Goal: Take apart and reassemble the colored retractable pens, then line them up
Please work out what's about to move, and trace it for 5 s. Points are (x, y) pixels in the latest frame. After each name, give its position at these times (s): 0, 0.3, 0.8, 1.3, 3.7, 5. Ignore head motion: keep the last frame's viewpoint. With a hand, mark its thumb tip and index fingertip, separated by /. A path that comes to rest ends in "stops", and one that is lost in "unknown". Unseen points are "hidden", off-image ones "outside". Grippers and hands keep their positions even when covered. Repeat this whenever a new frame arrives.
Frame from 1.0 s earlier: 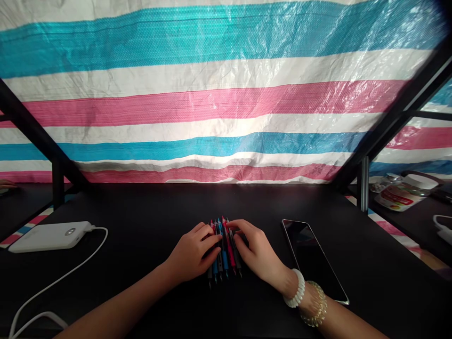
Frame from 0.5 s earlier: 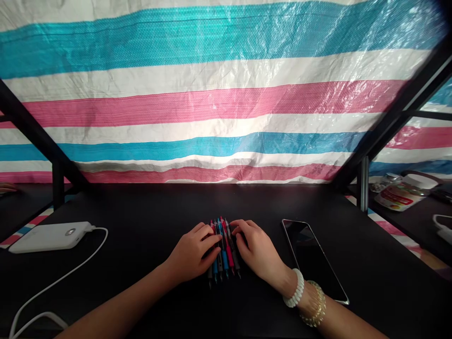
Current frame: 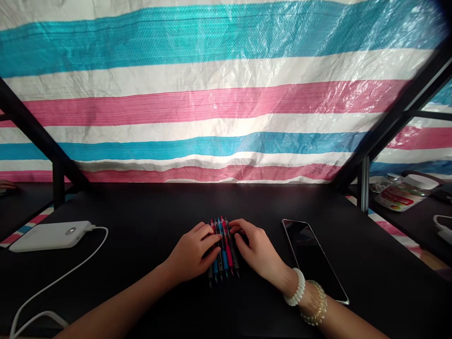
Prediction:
left hand: (218, 247)/(225, 238) (218, 247)/(225, 237) (213, 238)/(221, 231) (202, 220)/(204, 223) unknown
right hand: (239, 234)/(228, 228) (238, 235)/(226, 229) (239, 231)/(229, 227) (242, 221)/(238, 222) unknown

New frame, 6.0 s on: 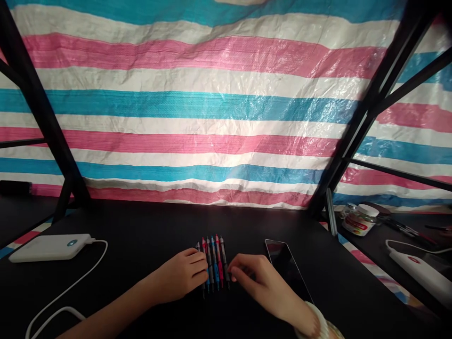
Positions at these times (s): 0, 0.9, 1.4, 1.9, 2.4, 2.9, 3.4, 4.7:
gray retractable pen: (208, 257) (217, 246) (216, 257) (215, 254) (216, 258) (215, 265) (213, 258) (213, 248)
right hand: (234, 267)/(232, 281) (232, 244)/(230, 253) (234, 254)/(232, 261) (228, 246)/(230, 254) (229, 238)/(242, 256) (231, 248)/(240, 263) (228, 246)/(225, 250) (233, 230)/(234, 246)

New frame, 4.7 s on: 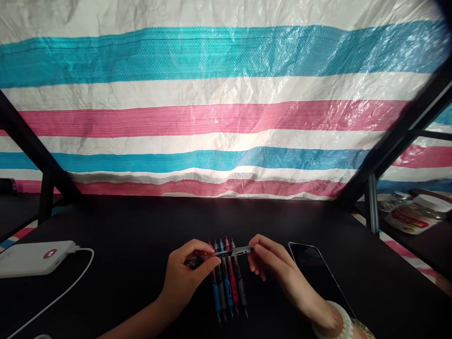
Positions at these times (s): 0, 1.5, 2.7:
gray retractable pen: (222, 253) (221, 258) (204, 238)
left hand: (217, 258)/(214, 259) (212, 247)/(210, 250) (207, 237)/(200, 238)
right hand: (251, 242)/(252, 261) (247, 246)/(241, 263) (257, 245)/(251, 241)

